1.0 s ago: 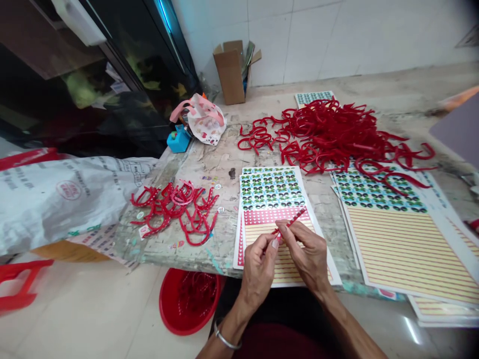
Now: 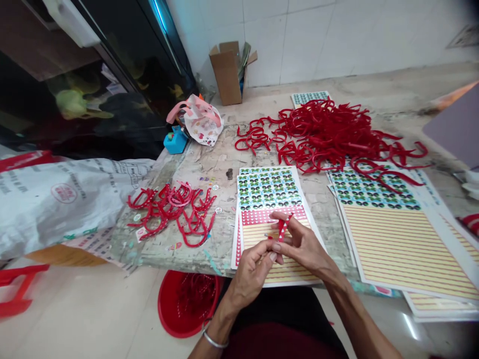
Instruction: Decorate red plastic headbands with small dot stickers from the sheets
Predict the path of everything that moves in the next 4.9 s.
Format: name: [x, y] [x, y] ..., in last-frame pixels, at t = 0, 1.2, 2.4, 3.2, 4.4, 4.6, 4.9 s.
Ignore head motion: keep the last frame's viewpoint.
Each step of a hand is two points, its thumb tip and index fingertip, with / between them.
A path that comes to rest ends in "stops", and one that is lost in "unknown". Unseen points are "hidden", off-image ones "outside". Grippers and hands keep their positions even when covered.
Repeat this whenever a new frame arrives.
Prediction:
red plastic headband: [282, 227] [279, 239] [215, 206] stops
red plastic headband: hidden hidden [335, 178] [275, 199] [243, 199] stops
left hand: [277, 253]/[287, 255] [276, 252]/[283, 257] [217, 212]/[218, 203] [259, 221]/[266, 222] [238, 218]/[243, 220] stops
right hand: [275, 245]/[276, 214] [287, 223]/[279, 215] [343, 171]/[331, 173] [275, 215]/[272, 211] [250, 221]/[250, 223] stops

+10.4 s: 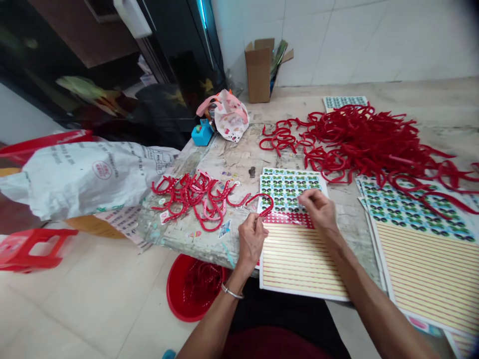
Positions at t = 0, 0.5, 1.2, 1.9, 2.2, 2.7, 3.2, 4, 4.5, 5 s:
red plastic headband: [268, 198] [271, 199] [297, 180] [291, 183] [296, 192] [284, 217] stops
yellow-handled craft knife: [281, 216] [293, 214] [320, 210] [292, 241] stops
red polka-dot sticker strip: [287, 214] [287, 214] [289, 214] [289, 219] [291, 219] [300, 196] [299, 199] stops
left hand: [262, 218]/[265, 220] [266, 216]/[269, 220] [282, 211]/[287, 210] [279, 215]/[284, 215] [283, 223]/[289, 222] [281, 230]/[287, 229] [281, 230]/[289, 231] [284, 230]/[291, 229] [284, 230]/[290, 232] [284, 227]/[290, 236]

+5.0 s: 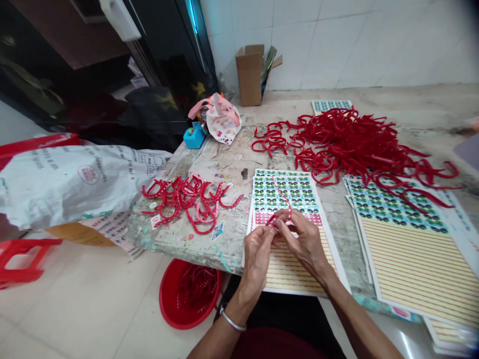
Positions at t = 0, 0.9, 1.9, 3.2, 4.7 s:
red plastic headband: [273, 217] [278, 218] [281, 217] [278, 232] [284, 235]
red polka-dot sticker strip: [287, 200] [309, 210] [300, 213] [280, 235] [286, 238]
left hand: [275, 227]/[281, 235] [277, 230]/[282, 237] [275, 236]/[283, 244] [278, 242]/[283, 253] [288, 246]/[296, 253]
right hand: [279, 224]/[277, 224] [284, 218]/[279, 216] [288, 217]/[282, 217] [283, 230]/[275, 229] [286, 230]/[282, 233]

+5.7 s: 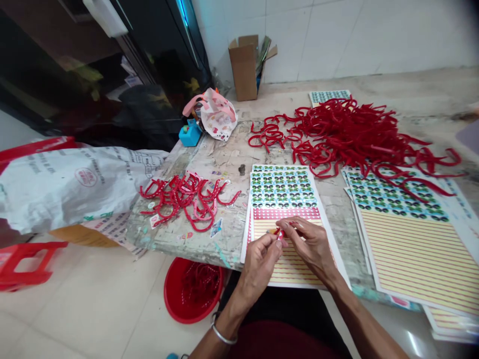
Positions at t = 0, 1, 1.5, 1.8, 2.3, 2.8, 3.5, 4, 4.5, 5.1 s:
red polka-dot sticker strip: [281, 234] [281, 237] [285, 237] [285, 233] [289, 224] [279, 236] [288, 232] [288, 231] [289, 232] [290, 225]
left hand: [283, 242]/[290, 246] [284, 244]/[290, 251] [286, 246]/[292, 254] [285, 245]/[291, 254] [282, 249]/[290, 256] [278, 247]/[285, 255] [282, 250]/[290, 250] [280, 249]/[290, 247] [283, 251]/[292, 246] [279, 251]/[290, 253]
right hand: [285, 226]/[278, 231] [283, 228]/[277, 231] [286, 229]/[279, 230] [285, 227]/[277, 228] [283, 229]/[275, 231] [286, 230]/[277, 228] [291, 228]/[285, 234] [293, 228]/[283, 227] [294, 228]/[285, 229] [286, 227]/[277, 229]

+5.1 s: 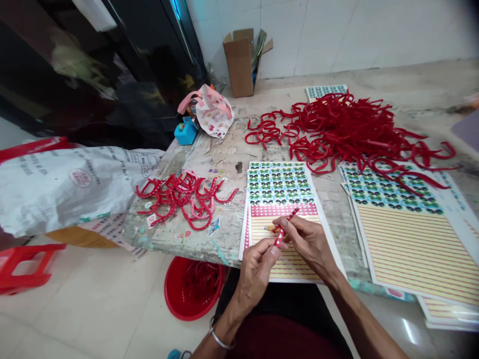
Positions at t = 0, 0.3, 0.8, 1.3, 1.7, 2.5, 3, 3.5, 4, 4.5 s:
red plastic headband: [282, 229] [278, 235] [277, 226] [276, 230] [275, 233] [244, 216] [205, 190] [205, 190] hidden hidden
red plastic headband: hidden hidden hidden hidden hidden hidden [320, 170] [329, 170] [273, 207] [242, 208]
red polka-dot sticker strip: [287, 221] [284, 222] [279, 223] [276, 230] [276, 233] [244, 216] hidden hidden hidden hidden
left hand: [276, 248]/[288, 249] [280, 246]/[286, 250] [273, 253]/[280, 259] [276, 252]/[281, 239] [276, 250]/[283, 242] [243, 227]/[245, 218] [255, 246]/[254, 229] [261, 246]/[265, 240] [270, 239]/[277, 237] [238, 234]/[245, 234]
right hand: [283, 224]/[274, 226] [282, 234]/[271, 231] [274, 240]/[272, 213] [272, 243]/[272, 217] [275, 238]/[273, 222] [289, 220]/[281, 213] [317, 179]/[313, 174] [337, 176]/[329, 178] [282, 215]/[280, 219] [274, 231]/[271, 232]

